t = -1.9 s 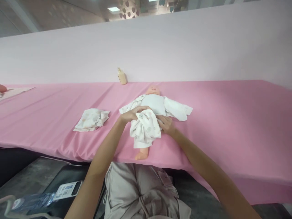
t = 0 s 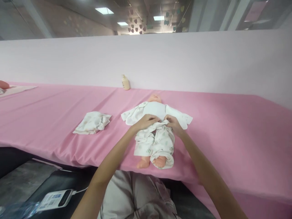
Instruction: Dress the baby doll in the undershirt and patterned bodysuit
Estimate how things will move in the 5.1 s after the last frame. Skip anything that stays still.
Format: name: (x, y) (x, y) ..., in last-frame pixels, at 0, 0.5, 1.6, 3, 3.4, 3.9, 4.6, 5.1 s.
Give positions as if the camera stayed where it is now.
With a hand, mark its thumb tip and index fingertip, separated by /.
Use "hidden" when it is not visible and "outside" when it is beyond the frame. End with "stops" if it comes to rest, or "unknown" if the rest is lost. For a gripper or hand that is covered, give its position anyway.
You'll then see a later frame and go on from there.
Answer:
patterned baby pants: (155, 140) (144, 146) (148, 139) (157, 134) (151, 135) (150, 131) stops
left hand: (159, 118)/(158, 123) (154, 136)/(160, 137) (144, 117)/(148, 117) unknown
right hand: (166, 125)/(166, 122) (160, 135)/(160, 134) (161, 124)/(167, 127) (171, 115)/(165, 118) (166, 115)/(167, 119) (166, 110)/(168, 117) (165, 109)/(168, 112) (166, 104)/(167, 108)

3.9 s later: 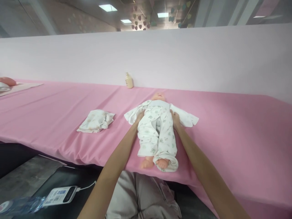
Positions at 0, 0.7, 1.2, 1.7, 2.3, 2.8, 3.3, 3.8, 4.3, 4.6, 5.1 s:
right hand: (171, 110)/(173, 117) (170, 109)/(173, 112) (171, 104)/(172, 108) (178, 114)/(181, 112) (183, 115)/(182, 113) (169, 102)/(167, 95) unknown

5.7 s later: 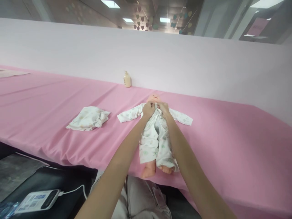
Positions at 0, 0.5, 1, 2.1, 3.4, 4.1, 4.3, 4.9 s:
left hand: (154, 104)/(154, 104) (153, 104)/(154, 102) (153, 104)/(154, 103) (158, 111)/(158, 111) (155, 110)/(155, 109) (154, 114)/(156, 112) (153, 119)/(155, 118) (154, 116)/(155, 115)
right hand: (158, 105)/(157, 107) (156, 106)/(156, 105) (158, 104)/(157, 107) (161, 110)/(159, 112) (157, 113)/(157, 113) (157, 114)/(157, 112) (161, 119)/(163, 120) (156, 115)/(157, 119)

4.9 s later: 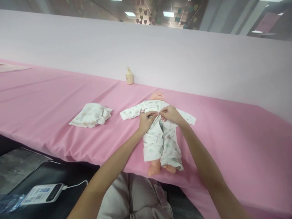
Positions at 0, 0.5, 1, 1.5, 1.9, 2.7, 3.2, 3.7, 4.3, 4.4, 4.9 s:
left hand: (157, 114)/(158, 113) (156, 115)/(158, 111) (156, 115)/(155, 112) (155, 116)/(153, 116) (154, 125)/(149, 126) (149, 113)/(147, 122) (148, 112)/(145, 119) (153, 102)/(154, 106) (158, 102)/(160, 103) stops
right hand: (159, 114)/(160, 117) (157, 117)/(159, 117) (156, 119)/(158, 118) (160, 114)/(162, 116) (175, 129)/(171, 126) (167, 129)/(172, 137) (163, 131)/(168, 139) (169, 107)/(168, 114) (161, 103)/(159, 101) stops

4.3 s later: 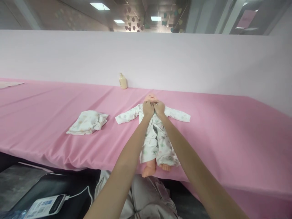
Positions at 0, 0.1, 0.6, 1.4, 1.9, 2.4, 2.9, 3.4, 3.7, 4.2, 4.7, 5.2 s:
left hand: (151, 103)/(153, 104) (151, 103)/(153, 104) (150, 104)/(153, 103) (150, 108)/(150, 106) (152, 110)/(153, 110) (151, 110)/(152, 110) (152, 109)/(153, 110) (151, 113)/(152, 114) (150, 118)/(150, 119) (150, 118)/(152, 119) (151, 116)/(151, 118) (152, 116)/(153, 117)
right hand: (154, 103)/(152, 102) (154, 103)/(152, 101) (154, 104)/(153, 102) (156, 108)/(155, 106) (155, 110)/(154, 110) (154, 110)/(153, 110) (154, 110)/(155, 109) (155, 113)/(153, 116) (154, 118)/(153, 117) (153, 118)/(155, 119) (154, 117)/(155, 119) (154, 117)/(151, 114)

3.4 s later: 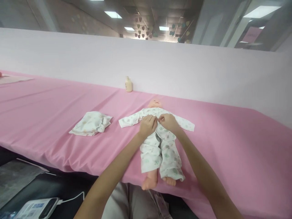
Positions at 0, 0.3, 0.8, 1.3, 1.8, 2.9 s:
left hand: (156, 120)/(156, 120) (154, 124)/(155, 126) (155, 124)/(156, 125) (156, 123)/(156, 124) (157, 122)/(158, 124) (155, 122)/(152, 114)
right hand: (160, 120)/(158, 122) (158, 125)/(157, 124) (158, 125)/(160, 126) (159, 124)/(160, 126) (159, 123)/(156, 120) (158, 118)/(161, 110)

